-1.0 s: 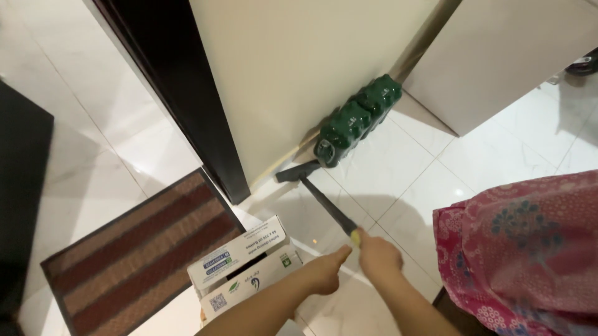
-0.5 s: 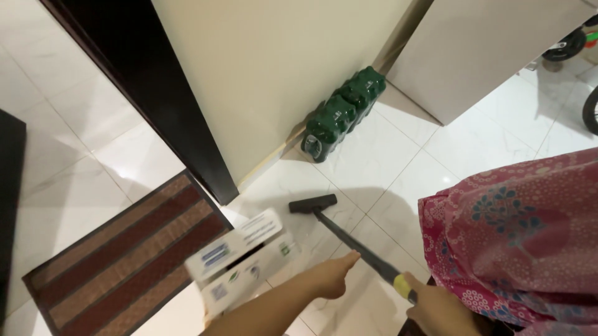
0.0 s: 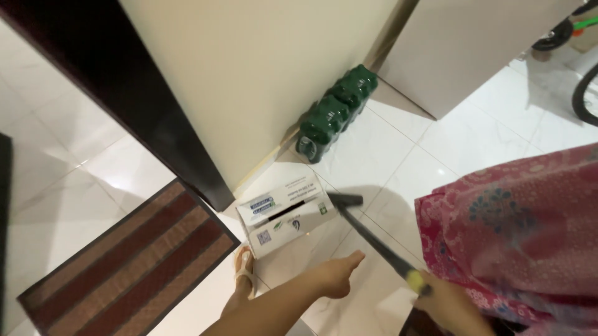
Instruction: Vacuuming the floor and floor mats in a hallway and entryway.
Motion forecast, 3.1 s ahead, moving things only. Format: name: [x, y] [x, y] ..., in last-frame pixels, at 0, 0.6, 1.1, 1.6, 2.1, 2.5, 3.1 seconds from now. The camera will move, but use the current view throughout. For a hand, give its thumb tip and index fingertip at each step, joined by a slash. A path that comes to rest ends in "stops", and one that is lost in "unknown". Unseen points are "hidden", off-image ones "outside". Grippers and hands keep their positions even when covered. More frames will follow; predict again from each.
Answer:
black vacuum wand with floor nozzle: [377, 245] [357, 178] [345, 204] [341, 179] [350, 173] [369, 156] [393, 144]
left hand: [339, 282]/[361, 252] [334, 236]/[353, 206] [308, 216]/[329, 188] [292, 204]/[313, 179] [310, 208]/[331, 185] [336, 200]/[362, 175] [402, 185]/[414, 173]
right hand: [412, 295]/[421, 271] [364, 213]/[374, 194] [357, 264]/[368, 237] [341, 225]/[352, 207] [350, 217]/[360, 200] [379, 192]/[378, 188] [413, 181]/[414, 180]

